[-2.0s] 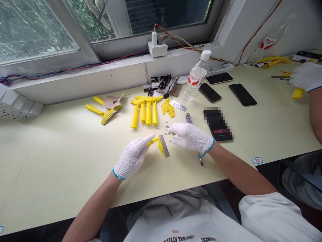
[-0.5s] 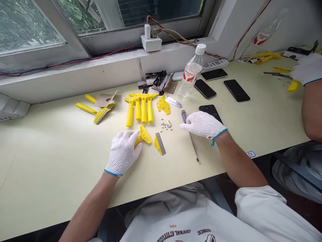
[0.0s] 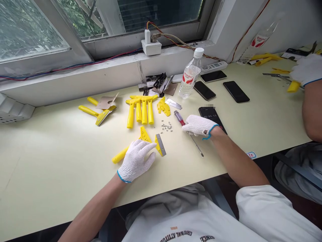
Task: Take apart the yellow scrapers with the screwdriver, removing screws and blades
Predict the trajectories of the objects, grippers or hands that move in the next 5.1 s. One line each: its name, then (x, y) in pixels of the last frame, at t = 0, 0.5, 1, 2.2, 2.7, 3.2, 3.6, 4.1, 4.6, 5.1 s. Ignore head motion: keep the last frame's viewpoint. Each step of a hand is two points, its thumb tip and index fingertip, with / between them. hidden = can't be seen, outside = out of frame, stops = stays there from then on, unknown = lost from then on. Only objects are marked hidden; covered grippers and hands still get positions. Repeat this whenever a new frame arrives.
metal scraper blade: (161, 145) (161, 145) (161, 145) (161, 145) (161, 145) (162, 151) (162, 154) (163, 146) (165, 136) (169, 115)
red and purple screwdriver: (187, 130) (187, 120) (193, 112) (185, 130) (184, 127) stops
left hand: (152, 152)/(157, 146) (158, 156)/(164, 150) (204, 168)/(205, 146) (161, 147)/(164, 131) (159, 150)/(158, 140) (155, 150)/(157, 145) (156, 149)/(155, 149) (155, 149)/(157, 148) (155, 150)/(158, 148) (156, 154)/(161, 150)
right hand: (184, 130)/(192, 134) (179, 111)/(185, 118) (187, 105)/(190, 111) (181, 123)/(187, 127) (168, 134)/(166, 129) (162, 144)/(161, 148) (162, 145)/(161, 151) (164, 145)/(162, 150) (165, 136)/(165, 136) (174, 117)/(173, 112)

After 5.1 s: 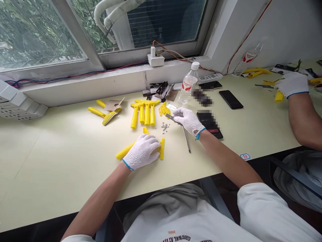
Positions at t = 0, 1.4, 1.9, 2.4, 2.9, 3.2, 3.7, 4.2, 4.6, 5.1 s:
yellow scraper handle: (125, 152) (125, 152) (125, 152) (125, 152) (125, 152) (125, 152) (151, 141) (132, 150) (136, 118) (136, 123)
yellow blade cover plate: (162, 149) (162, 149) (162, 150) (166, 151) (174, 133) (173, 132) (166, 125) (167, 110) hidden hidden
left hand: (157, 152)/(162, 149) (157, 149)/(161, 147) (155, 143)/(155, 143) (156, 149)/(159, 150) (156, 147)/(155, 151) (159, 136)/(159, 141) (154, 131)/(155, 132) (128, 153)/(131, 148) (136, 124)/(135, 125) (143, 108)/(141, 108)
right hand: (174, 120)/(173, 115) (166, 124)/(165, 123) (164, 145)/(157, 148) (165, 145)/(166, 148) (174, 129)/(174, 131) (175, 128)/(175, 130) (170, 125)/(170, 124) (170, 110)/(168, 109) (170, 113)/(169, 114) (169, 116)/(171, 111)

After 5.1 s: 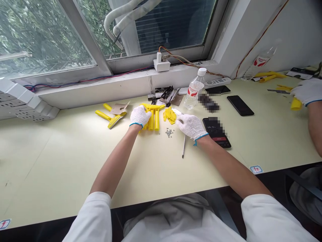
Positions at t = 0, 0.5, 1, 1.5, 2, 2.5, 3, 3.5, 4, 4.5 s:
yellow scraper handle: (141, 128) (138, 120) stops
red and purple screwdriver: (185, 138) (185, 138) (190, 131) (190, 128) (192, 120) (179, 123) (169, 139) (166, 144) (166, 141) (165, 141)
yellow scraper with blade: (108, 118) (111, 118) (106, 126) (135, 151) (161, 154) stops
left hand: (148, 112)/(146, 112) (111, 118)/(115, 114) (104, 127)/(107, 125) (133, 154)/(137, 147) (160, 155)/(161, 154) (159, 156)/(163, 154) (159, 155)/(165, 153) stops
right hand: (174, 121)/(176, 116) (184, 119)/(189, 117) (185, 121)/(190, 122) unknown

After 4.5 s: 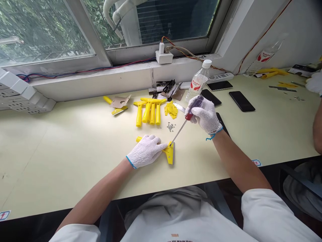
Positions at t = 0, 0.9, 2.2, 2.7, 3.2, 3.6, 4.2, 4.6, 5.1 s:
red and purple screwdriver: (186, 120) (186, 120) (176, 123) (174, 127) (171, 129) (175, 126) stops
right hand: (191, 111)/(190, 107) (191, 111)/(190, 107) (169, 106)/(186, 113) (170, 118)/(176, 120) (167, 112)/(172, 115) (177, 119)/(176, 122) (170, 116)/(173, 118) (174, 121)/(173, 123) (175, 120)/(174, 124)

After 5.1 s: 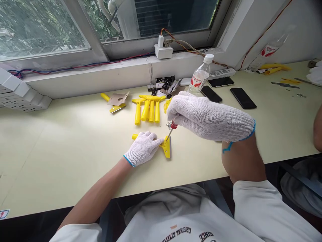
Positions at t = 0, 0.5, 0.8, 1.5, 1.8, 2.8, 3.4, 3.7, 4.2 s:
red and purple screwdriver: (174, 125) (171, 122) (172, 127) (173, 122) (174, 124) (173, 124) (173, 124) (173, 121) (180, 109)
right hand: (174, 119)/(173, 122) (160, 105)/(171, 108) (170, 118)/(172, 123) (163, 97)/(173, 108) (173, 113)/(173, 115) (174, 117)/(165, 120) (174, 119)/(174, 121) (168, 109)/(173, 109) (185, 95)/(180, 83)

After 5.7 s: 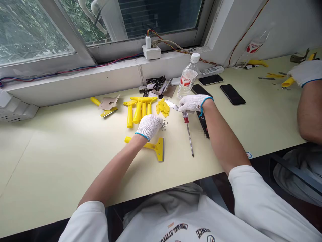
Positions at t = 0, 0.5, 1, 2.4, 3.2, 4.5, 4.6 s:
red and purple screwdriver: (188, 128) (188, 130) (189, 132) (187, 133) (174, 124) (168, 137) (170, 137)
left hand: (159, 124)/(157, 127) (158, 123)/(159, 121) (142, 150)/(150, 146) (142, 151)/(155, 144) stops

